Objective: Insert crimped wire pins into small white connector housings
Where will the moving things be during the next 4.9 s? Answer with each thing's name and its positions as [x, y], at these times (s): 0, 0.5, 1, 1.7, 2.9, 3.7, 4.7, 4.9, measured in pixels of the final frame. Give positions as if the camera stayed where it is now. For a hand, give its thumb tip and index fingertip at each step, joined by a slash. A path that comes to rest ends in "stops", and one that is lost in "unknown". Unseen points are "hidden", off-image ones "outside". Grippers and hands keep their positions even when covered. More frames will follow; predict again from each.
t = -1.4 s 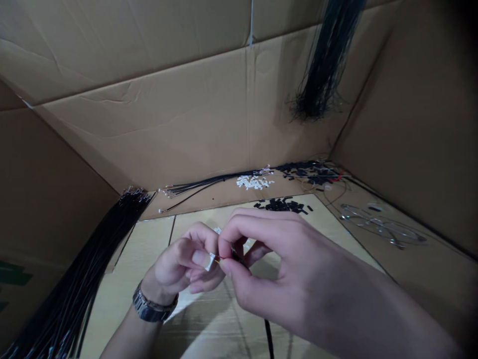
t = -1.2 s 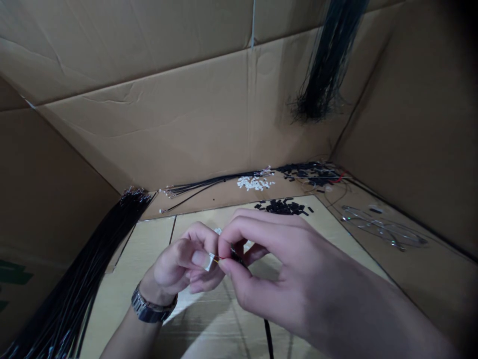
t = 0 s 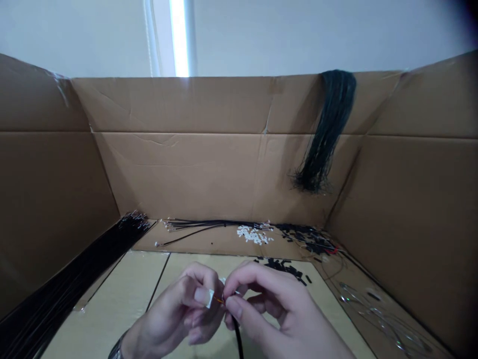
small white connector housing: [210, 298] [208, 297] [207, 309] [205, 299] [201, 292] [210, 260] [207, 268] [208, 265]
black cable with coloured crimped wires: [239, 341] [239, 334] [237, 334] hidden [234, 358] [235, 333] [234, 343] [233, 345]
left hand: [209, 295]/[197, 311] [208, 293]/[194, 311] [202, 308]/[195, 325] [202, 297]/[197, 313] [204, 288]/[192, 303] [216, 262]/[218, 259] [211, 270]/[210, 276] [215, 260]/[214, 268]
right hand: [225, 297]/[220, 301] [227, 290]/[225, 303] [210, 307]/[231, 299] unknown

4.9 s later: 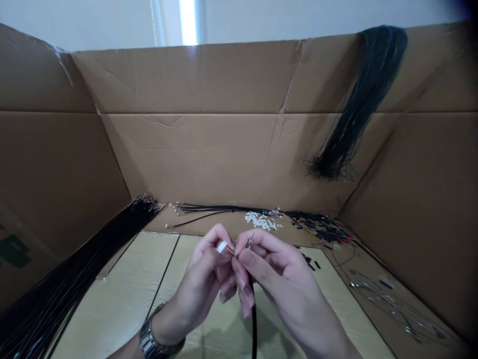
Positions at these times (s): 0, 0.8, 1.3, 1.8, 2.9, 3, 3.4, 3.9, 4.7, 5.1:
small white connector housing: [222, 246] [232, 249] [233, 251] [234, 252] [240, 255] stops
black cable with coloured crimped wires: [254, 324] [264, 321] [266, 327] [265, 337] [277, 350] [277, 350] [278, 350] [276, 351] [274, 352] [278, 355]
left hand: [230, 242]/[228, 250] [237, 252]/[237, 245] [233, 246]/[246, 245] [237, 258]/[245, 239] [243, 258]/[244, 248] [242, 258]/[243, 248] [242, 257]/[243, 249] [244, 262]/[245, 252] [239, 262]/[239, 251] [241, 262]/[240, 220]
right hand: [238, 246]/[235, 264] [247, 233]/[243, 247] [247, 236]/[243, 247] [247, 254]/[244, 264] [261, 259]/[254, 268] [261, 259]/[254, 268] [261, 254]/[255, 264] [261, 255]/[254, 263] [254, 255]/[248, 257] [258, 259]/[251, 266]

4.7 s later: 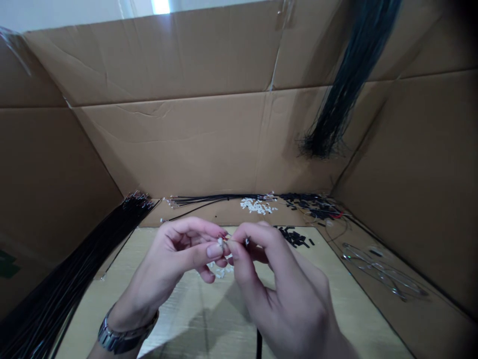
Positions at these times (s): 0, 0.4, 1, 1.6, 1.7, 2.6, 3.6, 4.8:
small white connector housing: [220, 242] [223, 245] [224, 246] [224, 246] [222, 249] [213, 237] [214, 221] [212, 218]
black cable with coloured crimped wires: [259, 342] [263, 345] [261, 347] [262, 347] [260, 347] [243, 311] [254, 303] [239, 299]
left hand: [224, 250]/[223, 239] [226, 250]/[224, 206] [226, 250]/[221, 207] [227, 251]/[222, 204] [225, 252]/[219, 200] [219, 245]/[198, 185] [226, 229]/[223, 231] [224, 225]/[222, 233]
right hand: [239, 242]/[232, 245] [243, 245]/[235, 254] [243, 247]/[234, 260] [243, 247]/[234, 261] [240, 248]/[231, 261] [221, 242]/[214, 238] [234, 229]/[225, 198] [225, 232]/[215, 200]

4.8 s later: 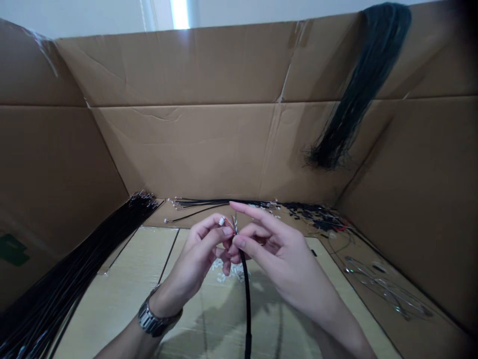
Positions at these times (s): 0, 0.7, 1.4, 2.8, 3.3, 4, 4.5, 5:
left hand: [234, 228]/[231, 235] [236, 229]/[233, 239] [236, 228]/[237, 230] [229, 223]/[224, 236] [232, 224]/[226, 236] [233, 223]/[228, 236] [233, 223]/[229, 234] [233, 221]/[232, 220]
right hand: [235, 235]/[227, 204] [234, 236]/[221, 209] [234, 237]/[221, 218] [233, 236]/[225, 212] [234, 234]/[220, 215] [239, 229]/[225, 214] [233, 233]/[215, 213] [232, 234]/[220, 212]

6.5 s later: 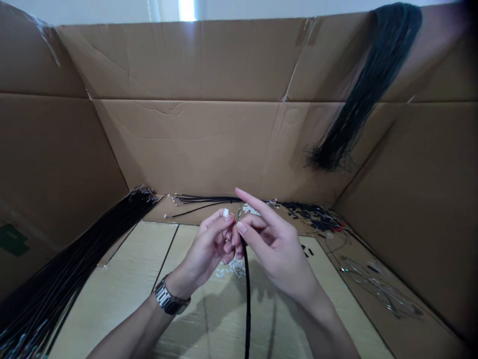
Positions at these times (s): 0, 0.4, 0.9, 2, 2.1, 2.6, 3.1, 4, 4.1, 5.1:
small white connector housing: [226, 212] [222, 213] [223, 215] [228, 212] [232, 207] [230, 207] [229, 210] [227, 218] [226, 218] [240, 212]
black cable with coloured crimped wires: [248, 299] [249, 298] [249, 299] [254, 300] [256, 298] [256, 299] [255, 299] [271, 311] stops
left hand: [235, 214]/[230, 230] [219, 205]/[219, 203] [220, 208]/[226, 206] [232, 216]/[230, 222] [233, 218]/[229, 224] [230, 212]/[229, 214] [235, 216]/[231, 219] [227, 227]/[227, 231] [226, 227]/[227, 231] [232, 226]/[233, 235]
right hand: [238, 224]/[234, 189] [236, 226]/[227, 198] [235, 225]/[227, 211] [239, 222]/[233, 209] [242, 218]/[236, 206] [240, 219]/[234, 206] [239, 220]/[231, 207] [233, 225]/[229, 216] [232, 225]/[230, 227] [236, 221]/[238, 228]

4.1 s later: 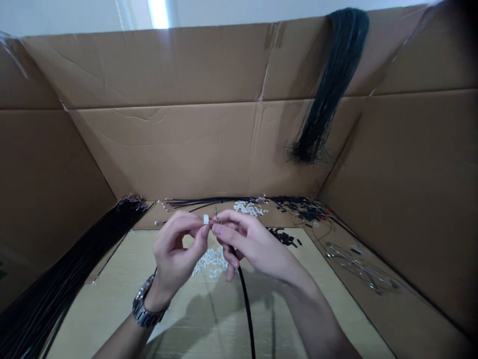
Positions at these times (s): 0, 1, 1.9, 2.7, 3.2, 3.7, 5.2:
small white connector housing: [206, 219] [218, 212] hidden [203, 222] [202, 231] [206, 244] hidden
black cable with coloured crimped wires: [247, 304] [251, 303] [240, 310] [242, 305] [248, 299] [261, 319] [253, 303]
left hand: [206, 228]/[206, 231] [212, 227]/[213, 235] [216, 229]/[208, 236] [206, 224]/[198, 234] [202, 234]/[198, 245] [203, 251]/[202, 256] [201, 235]/[214, 229]
right hand: [210, 225]/[210, 228] [214, 221]/[218, 228] [204, 237]/[208, 243] [203, 235]/[208, 239] [207, 229]/[207, 237] [209, 247]/[218, 247] [205, 246]/[214, 245]

